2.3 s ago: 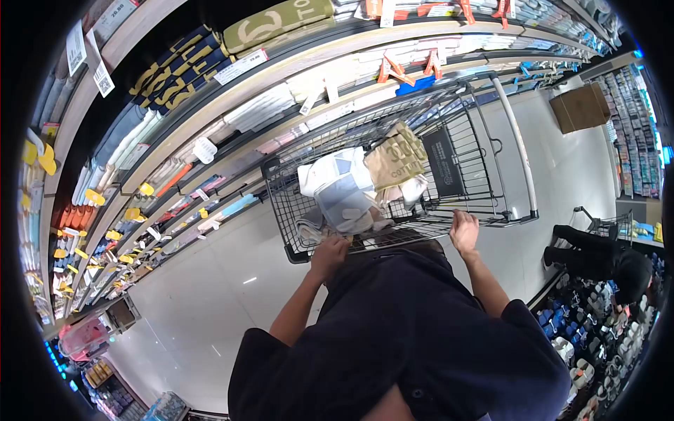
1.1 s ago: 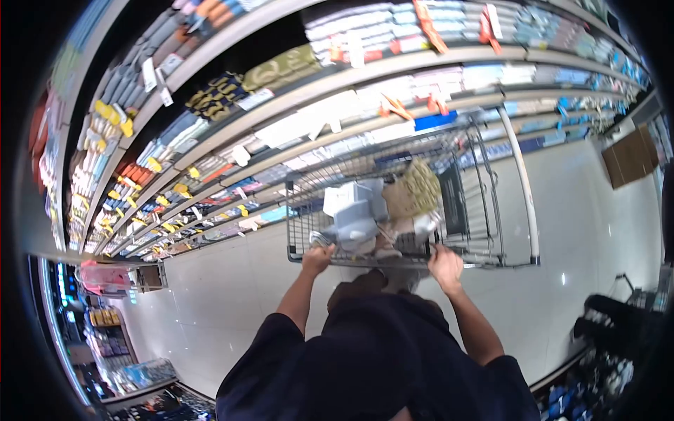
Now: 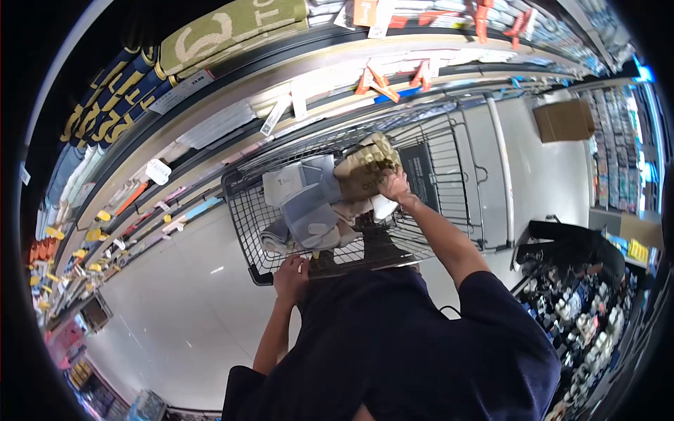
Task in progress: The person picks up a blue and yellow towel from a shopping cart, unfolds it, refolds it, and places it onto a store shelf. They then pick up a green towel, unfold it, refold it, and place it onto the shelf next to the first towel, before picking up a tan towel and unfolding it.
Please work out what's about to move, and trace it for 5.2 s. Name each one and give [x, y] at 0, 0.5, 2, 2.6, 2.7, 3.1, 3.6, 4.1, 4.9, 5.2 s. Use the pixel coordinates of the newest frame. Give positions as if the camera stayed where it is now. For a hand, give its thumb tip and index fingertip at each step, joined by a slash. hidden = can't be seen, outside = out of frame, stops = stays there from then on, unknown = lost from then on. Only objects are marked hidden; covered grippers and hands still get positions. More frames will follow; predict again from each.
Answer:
green and tan COTTON towel: [368, 166] [360, 170] [346, 176] [358, 191] [361, 193] [349, 226] [325, 214] [341, 243] [355, 219] [352, 224]
left hand: [307, 261]/[304, 262] [305, 260]/[303, 260] [303, 262]/[302, 261] [369, 235]/[366, 205] [375, 237]/[374, 203] [343, 226]/[351, 220] [337, 253]/[332, 243] [334, 253]/[336, 242] [284, 250]/[279, 246] [270, 246]/[271, 240]
right hand: [379, 186]/[385, 170] [368, 174]/[374, 158] [348, 191]/[354, 176] [362, 205]/[364, 192] [367, 208]/[373, 191] [369, 232]/[376, 202] [352, 250]/[362, 232] [360, 252]/[361, 234] [430, 213]/[430, 207] [433, 213]/[434, 206]

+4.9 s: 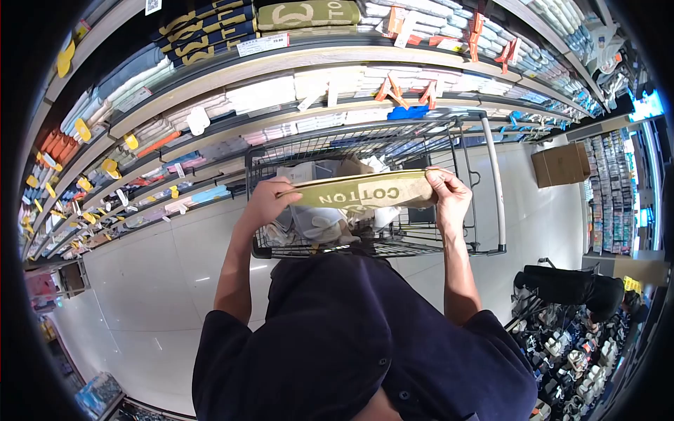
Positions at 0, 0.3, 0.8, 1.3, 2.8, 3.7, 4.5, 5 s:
green and tan COTTON towel: [363, 193] [362, 196] [361, 190] [355, 172] [333, 198] [334, 193] [351, 181] [316, 193]
left hand: [299, 198]/[294, 197] [290, 185]/[291, 184] [289, 180]/[289, 170] [288, 161]/[281, 157] [297, 181]/[294, 177] [297, 185]/[294, 181] [294, 180]/[290, 177] [318, 188]/[314, 171]
right hand: [430, 175]/[430, 172] [432, 180]/[433, 176] [438, 184]/[440, 181] [424, 158]/[426, 153] [369, 180]/[369, 178] [374, 187]/[372, 182] [407, 168]/[412, 164] [317, 238]/[301, 234]

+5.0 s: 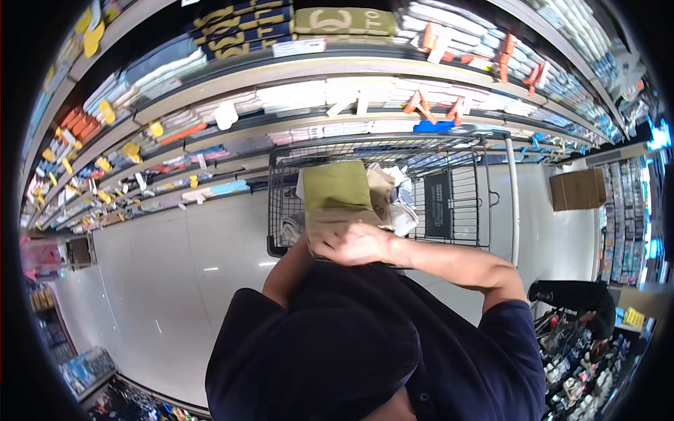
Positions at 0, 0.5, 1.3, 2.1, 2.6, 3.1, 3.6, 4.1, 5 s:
green and tan COTTON towel: [339, 200] [340, 196] [391, 178] [379, 190] [376, 191] [363, 85] [360, 15] [357, 14] [362, 16]
left hand: [341, 194]/[339, 177] [338, 193]/[335, 174] [378, 162]/[375, 151] [416, 197]/[411, 166] [353, 180]/[354, 172] [331, 71]/[305, 34] outside outside [389, 3]/[363, 3]
right hand: [337, 244]/[322, 239] [317, 179]/[323, 168] [394, 165]/[380, 153] unknown

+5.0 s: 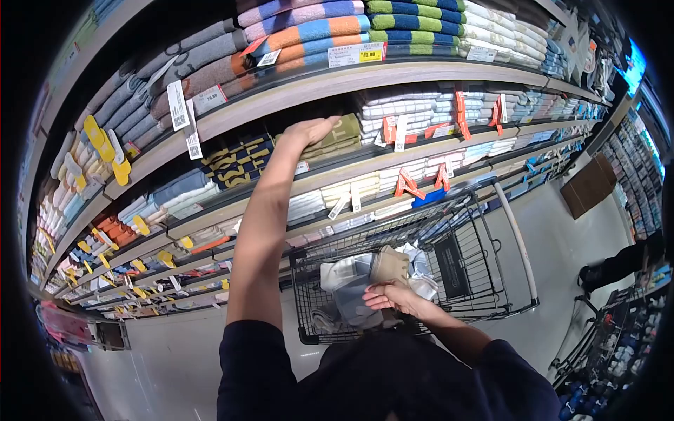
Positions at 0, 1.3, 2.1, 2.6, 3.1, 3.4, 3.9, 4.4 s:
green and tan COTTON towel: [329, 131] [312, 135] stops
green and tan COTTON towel: [390, 266] [397, 270] [418, 315] [405, 323] [370, 310] [383, 311] [389, 303] [395, 295]
left hand: [344, 115]/[328, 116] [384, 288]/[381, 285] [404, 306]/[399, 295] [397, 326]/[398, 318] [337, 292]/[331, 274] [377, 329]/[382, 301] [385, 298]/[386, 281] [383, 292]/[381, 282]
right hand: [372, 287]/[368, 289] [446, 308]/[448, 310] [439, 312]/[440, 308] [406, 339]/[409, 320] [411, 309]/[399, 311] [387, 308]/[378, 309] [399, 297]/[399, 288] [395, 287]/[392, 283]

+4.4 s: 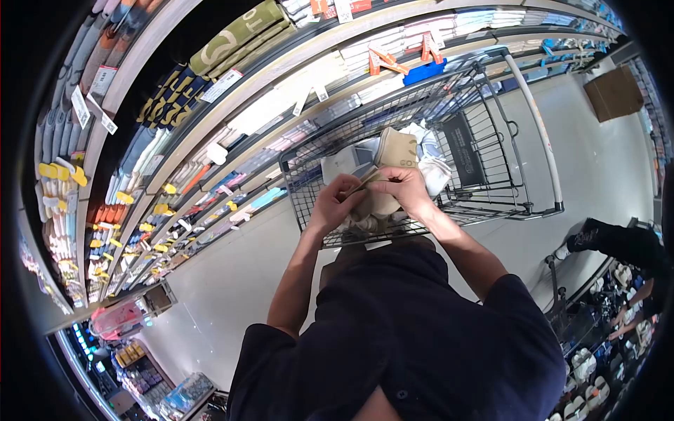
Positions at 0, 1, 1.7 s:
green and tan COTTON towel: [371, 198] [367, 184] [389, 186]
left hand: [361, 193]/[358, 180] [313, 207]/[313, 207] [325, 199]/[322, 198]
right hand: [373, 187]/[369, 182] [430, 153]/[431, 148] [448, 154]/[448, 150]

